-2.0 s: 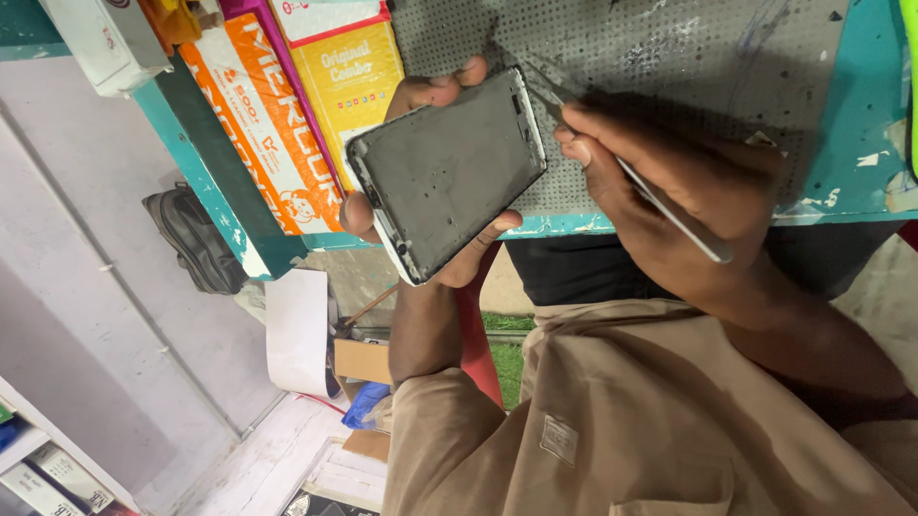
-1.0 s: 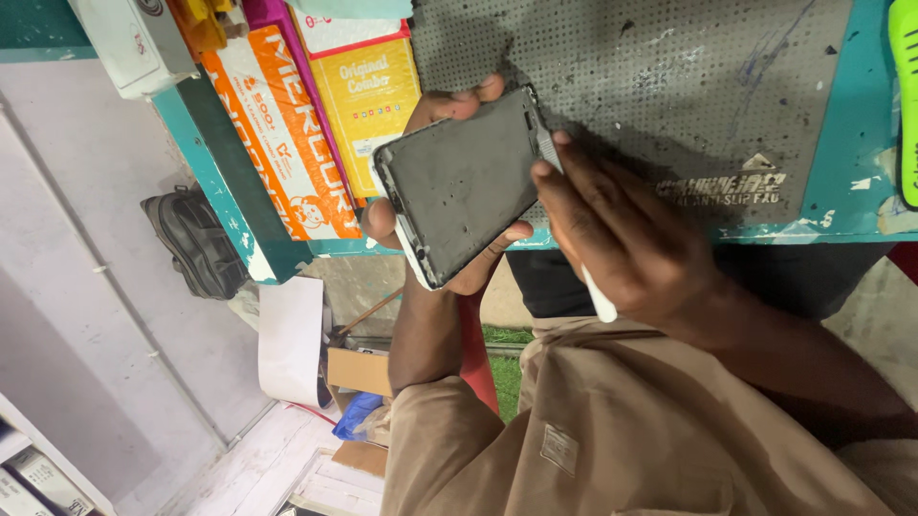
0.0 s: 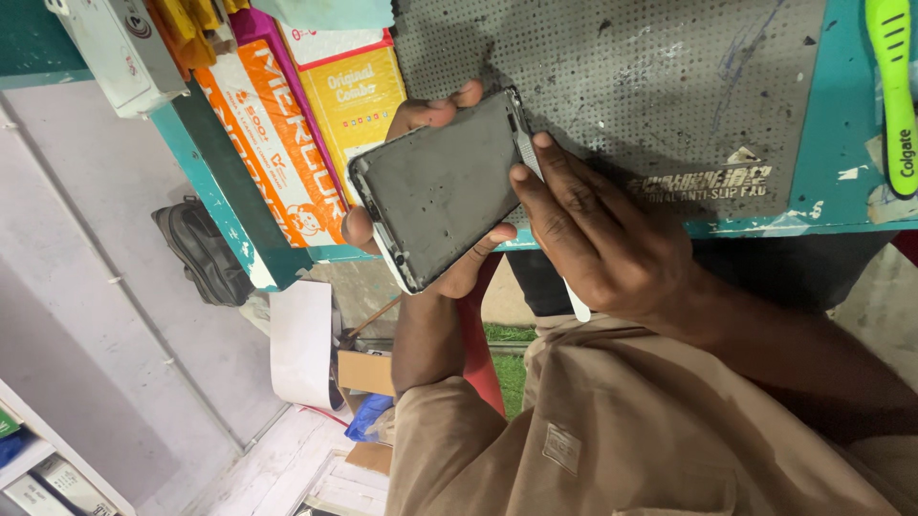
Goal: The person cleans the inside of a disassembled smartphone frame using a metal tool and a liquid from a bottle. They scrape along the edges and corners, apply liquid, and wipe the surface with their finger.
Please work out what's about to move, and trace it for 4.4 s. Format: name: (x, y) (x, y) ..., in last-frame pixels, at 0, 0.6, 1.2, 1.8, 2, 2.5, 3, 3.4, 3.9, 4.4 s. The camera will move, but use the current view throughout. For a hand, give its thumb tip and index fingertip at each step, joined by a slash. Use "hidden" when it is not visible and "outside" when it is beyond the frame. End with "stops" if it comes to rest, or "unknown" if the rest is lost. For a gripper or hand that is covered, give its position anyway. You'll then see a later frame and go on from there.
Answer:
metal tweezers: (548, 212) (554, 209) (553, 207) (554, 210) (555, 211) (562, 213) (597, 185) (593, 200) stops
left hand: (363, 222)/(442, 136) (367, 229)/(443, 136) (365, 229)/(439, 136) (378, 228)/(445, 132) (395, 226)/(447, 136) (364, 226)/(439, 138) (483, 236)/(439, 127) (511, 228)/(367, 202) (502, 233)/(439, 128) (470, 231)/(441, 128)
right hand: (546, 201)/(530, 166) (542, 197)/(534, 163) (538, 198)/(533, 162) (539, 197)/(533, 164) (537, 196)/(534, 167) (539, 187)/(538, 159) (555, 172)/(556, 129) (553, 184)/(554, 148) (547, 177)/(548, 140) (559, 186)/(558, 151)

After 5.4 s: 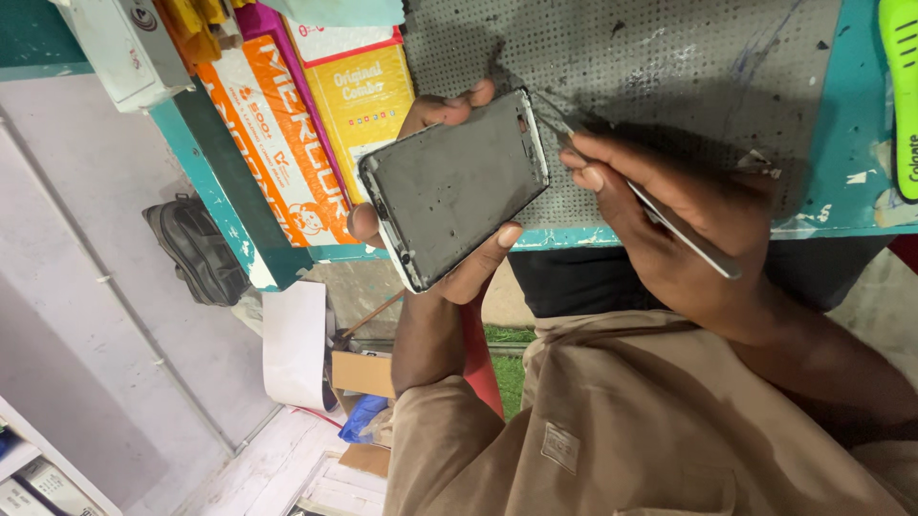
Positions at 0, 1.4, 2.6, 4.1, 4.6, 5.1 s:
metal tweezers: (633, 188) (633, 171) (632, 165) (645, 211) (638, 214) (647, 223)
left hand: (514, 227)/(454, 131) (516, 229)/(433, 138) (517, 225)/(441, 130) (520, 229)/(458, 129) (518, 234)/(461, 123) (520, 228)/(449, 122)
right hand: (585, 175)/(584, 135) (581, 157)/(583, 114) (577, 150)/(576, 114) (600, 196)/(595, 161) (588, 199)/(586, 157) (593, 206)/(590, 172)

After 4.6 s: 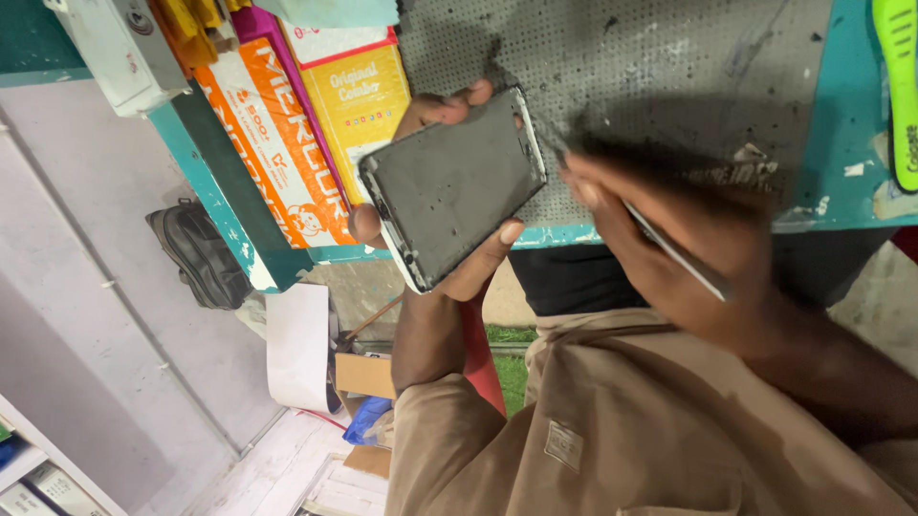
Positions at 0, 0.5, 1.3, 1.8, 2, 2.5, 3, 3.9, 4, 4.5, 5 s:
metal tweezers: (628, 206) (638, 215) (624, 233) (620, 233) (620, 236) (619, 237) (624, 239) (615, 211) (623, 243) (643, 237) (651, 229)
left hand: (512, 231)/(451, 123) (513, 224)/(439, 122) (520, 219)/(418, 108) (524, 210)/(457, 95) (522, 211)/(454, 86) (521, 210)/(454, 93) (519, 209)/(448, 95) (529, 217)/(465, 95) (535, 217)/(481, 101) (556, 215)/(499, 105) (551, 217)/(495, 103)
right hand: (579, 194)/(574, 151) (585, 201)/(580, 166) (586, 220)/(574, 178) (581, 218)/(570, 178) (583, 217)/(571, 176) (583, 219)/(568, 183) (587, 225)/(577, 191) (566, 194)/(561, 156) (585, 225)/(573, 186) (591, 221)/(585, 181) (600, 223)/(589, 184)

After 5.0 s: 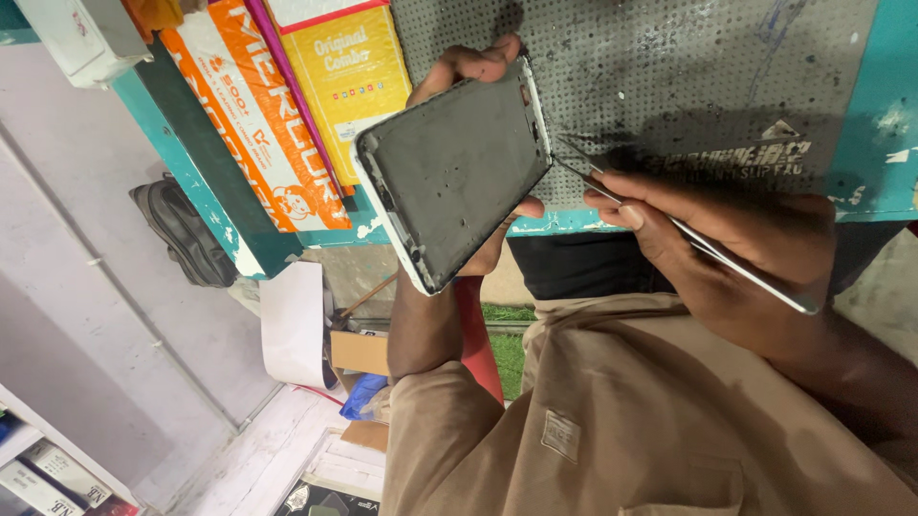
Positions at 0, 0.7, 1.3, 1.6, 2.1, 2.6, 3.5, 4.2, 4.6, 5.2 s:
metal tweezers: (680, 226) (674, 230) (664, 241) (631, 256) (626, 253) (627, 255) (640, 248) (641, 249) (638, 249) (637, 255)
right hand: (622, 218)/(611, 173) (614, 210)/(609, 174) (613, 223)/(612, 186) (602, 238)/(596, 210) (605, 229)/(596, 199) (606, 228)/(594, 202) (609, 226)/(601, 191) (603, 226)/(594, 186) (606, 225)/(601, 195) (601, 228)/(594, 196)

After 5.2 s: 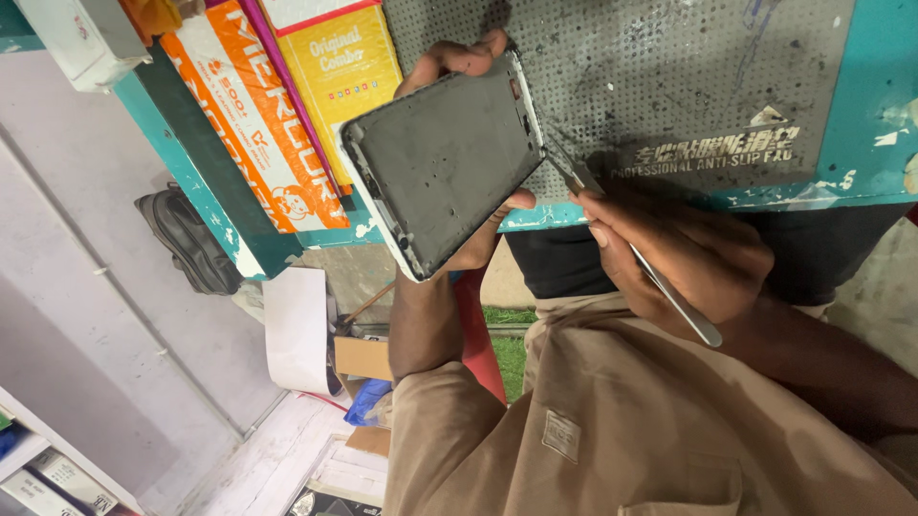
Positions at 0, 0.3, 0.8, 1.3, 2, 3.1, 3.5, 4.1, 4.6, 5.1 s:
metal tweezers: (628, 244) (617, 233) (629, 223) (637, 217) (630, 225) (628, 220) (634, 214) (640, 212) (631, 217) (630, 211)
right hand: (592, 218)/(583, 185) (584, 202)/(577, 169) (594, 201)/(585, 162) (602, 195)/(594, 152) (593, 197)/(581, 156) (593, 201)/(585, 162) (588, 188)/(581, 149) (593, 184)/(586, 146) (588, 195)/(581, 155) (589, 194)/(582, 156)

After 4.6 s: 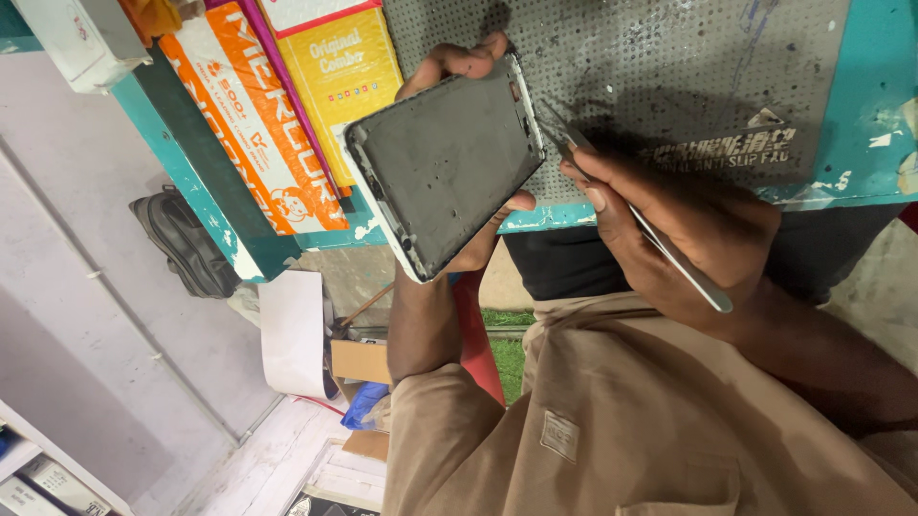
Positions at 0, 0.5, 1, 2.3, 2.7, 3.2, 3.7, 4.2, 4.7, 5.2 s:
disassembled smartphone frame: (445, 163) (444, 161) (444, 163) (437, 166) (377, 230) (360, 268) (439, 233) (565, 208) (546, 302) (560, 308)
metal tweezers: (634, 212) (632, 207) (620, 199) (629, 215) (677, 141) (567, 173) stops
left hand: (557, 198)/(490, 76) (554, 200)/(485, 72) (550, 202)/(488, 75) (538, 206)/(488, 84) (477, 276)/(352, 150) (418, 353)/(344, 195) (474, 330)/(372, 191) (551, 278)/(495, 228) (497, 286)/(473, 236) (514, 280)/(508, 274)
right hand: (590, 192)/(583, 152) (591, 193)/(584, 155) (576, 189)/(575, 144) (591, 196)/(584, 161) (636, 128)/(631, 77) (571, 235)/(573, 215) (589, 264)/(575, 215) (668, 187)/(648, 178) (610, 273)/(633, 244) (614, 279)/(635, 251)

